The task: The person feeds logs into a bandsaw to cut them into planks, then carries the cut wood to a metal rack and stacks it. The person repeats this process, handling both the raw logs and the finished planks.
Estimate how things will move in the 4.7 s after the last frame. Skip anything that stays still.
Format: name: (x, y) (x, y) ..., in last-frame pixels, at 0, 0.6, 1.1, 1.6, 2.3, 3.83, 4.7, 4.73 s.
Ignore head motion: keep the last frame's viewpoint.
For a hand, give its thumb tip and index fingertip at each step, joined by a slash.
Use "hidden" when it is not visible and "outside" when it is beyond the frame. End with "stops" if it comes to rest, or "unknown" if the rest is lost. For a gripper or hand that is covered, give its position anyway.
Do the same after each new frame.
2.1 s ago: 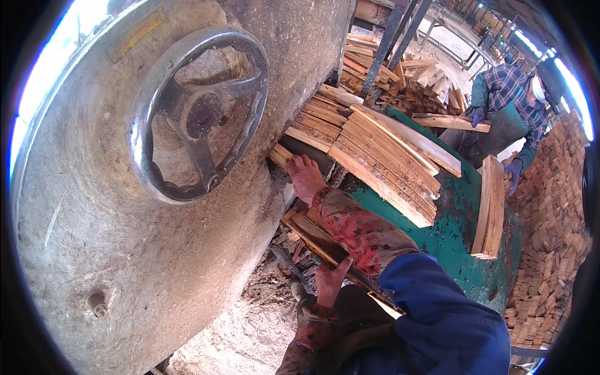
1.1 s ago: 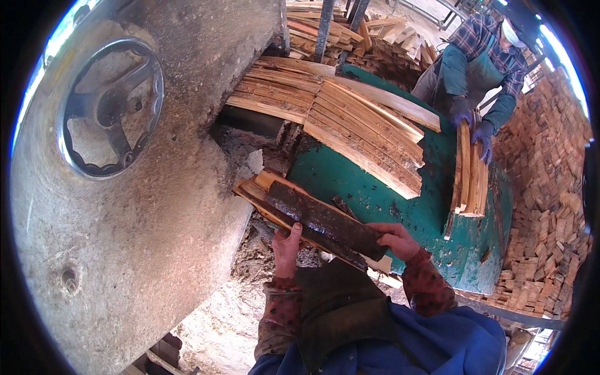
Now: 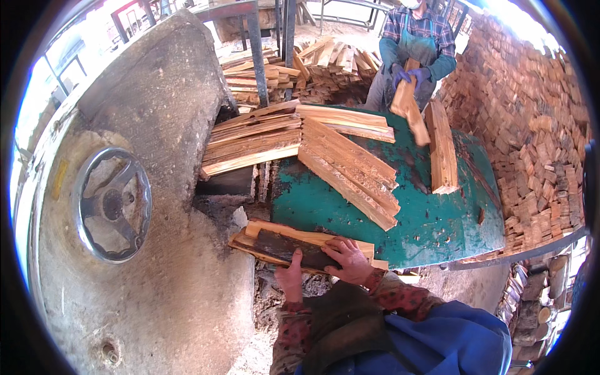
short dark bark slab: (298, 250) (298, 250) (310, 261) (311, 264) (311, 262) (309, 264) (309, 257) (309, 256)
bunch of thin wood slats: (253, 142) (253, 142) (253, 142) (283, 137) (300, 136) (358, 100) (298, 225) (296, 225)
left hand: (297, 249)/(291, 260) (300, 250)/(294, 256) (298, 257)/(292, 261) (301, 261)/(294, 265) (299, 262)/(290, 266) stops
right hand: (328, 270)/(325, 249) (330, 270)/(326, 247) (328, 197)/(322, 176) (301, 132)/(295, 113) (321, 136)/(314, 112) (374, 98)/(370, 83) (338, 234)/(340, 211) (339, 230)/(342, 206)

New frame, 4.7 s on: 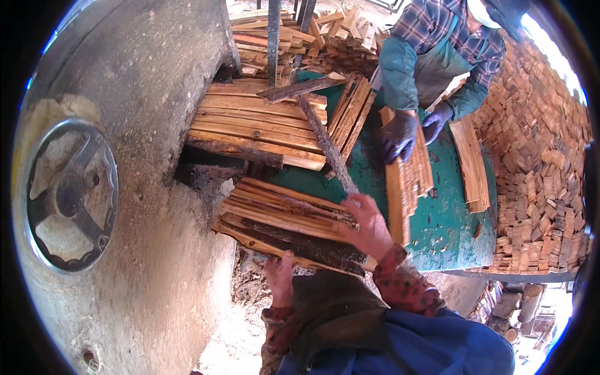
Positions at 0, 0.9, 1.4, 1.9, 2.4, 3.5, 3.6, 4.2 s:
bundle of wood offcuts: (289, 248) (290, 247) (291, 248) (295, 247) (244, 241) (294, 250) (294, 250) (290, 254)
bunch of thin wood slats: (291, 210) (286, 225) (286, 228) (289, 228) hidden hidden hidden hidden
narrow bark-covered strip: (330, 152) (289, 202) (296, 205) (298, 205) (287, 193) (303, 202) (304, 201) (300, 205)
wide bark slab with a pale tip: (302, 88) (302, 88) (297, 90) (348, 62) (270, 219) (290, 229) (290, 229) (286, 232)
bunch of rough-edged wood slats: (350, 120) (350, 120) (350, 120) (350, 120) (350, 120) (357, 132) (359, 132) (351, 140)
right hand: (339, 225)/(347, 199) (336, 216)/(333, 195) (279, 117)/(279, 93) (333, 68)/(333, 50) (308, 253)/(286, 252) (372, 157)/(366, 147) (372, 155)/(367, 146) (339, 111)/(334, 111)

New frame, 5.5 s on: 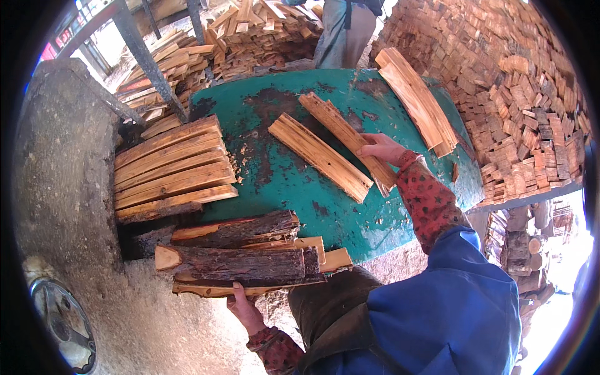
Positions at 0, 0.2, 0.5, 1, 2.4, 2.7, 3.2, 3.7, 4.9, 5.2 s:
bundle of wood offcuts: (258, 274) (257, 273) (258, 271) (256, 268) (244, 267) (241, 263) (242, 260) (239, 259) (240, 266) (241, 259)
narrow bark-covered strip: (239, 230) (239, 229) (238, 229) (238, 228) (232, 223) (231, 224) (234, 222) (231, 223) (226, 222) (211, 223)
bunch of rough-edged wood slats: (336, 150) (336, 150) (327, 153) (339, 157) (227, 286) (226, 284) (229, 281) (225, 281) (197, 309) (220, 279)
left hand: (234, 284)/(236, 281) (234, 283)/(237, 280) (234, 283)/(237, 281) (235, 281)/(240, 281) (234, 288)/(241, 275) (235, 283)/(241, 274) (230, 282)/(240, 275) (232, 280)/(240, 273) (240, 273)/(238, 268) (243, 271)/(237, 266)
right hand: (360, 152)/(358, 136) (356, 157)/(357, 137) (343, 177)/(353, 134) (363, 164)/(364, 140) (253, 291)/(230, 268) (251, 284)/(230, 263) (248, 276)/(235, 263) (250, 275)/(235, 263) (254, 272)/(234, 255) (185, 207)/(167, 189)

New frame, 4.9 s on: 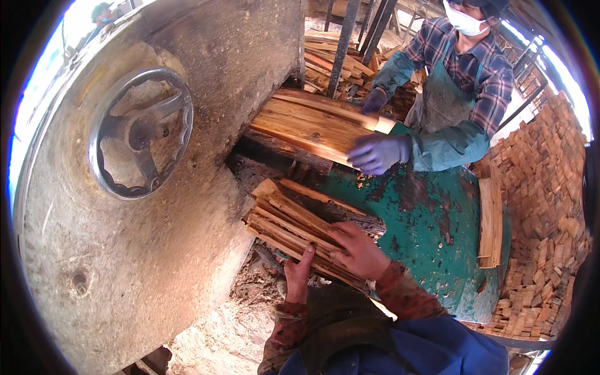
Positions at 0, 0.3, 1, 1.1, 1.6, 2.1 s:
narrow bark-covered strip: (330, 203) (317, 196) hidden hidden hidden hidden
long dark bark slab: (286, 150) (290, 153) (320, 193) (333, 219) (318, 210) (316, 204)
pale orange plank: (333, 108) (333, 108) (333, 108) (333, 108) (343, 178) (341, 178)
right hand: (335, 250)/(332, 228) (314, 169)/(312, 147) (378, 225)/(377, 211) (380, 232)/(379, 224) (371, 206)/(372, 189) (361, 196)/(355, 177)

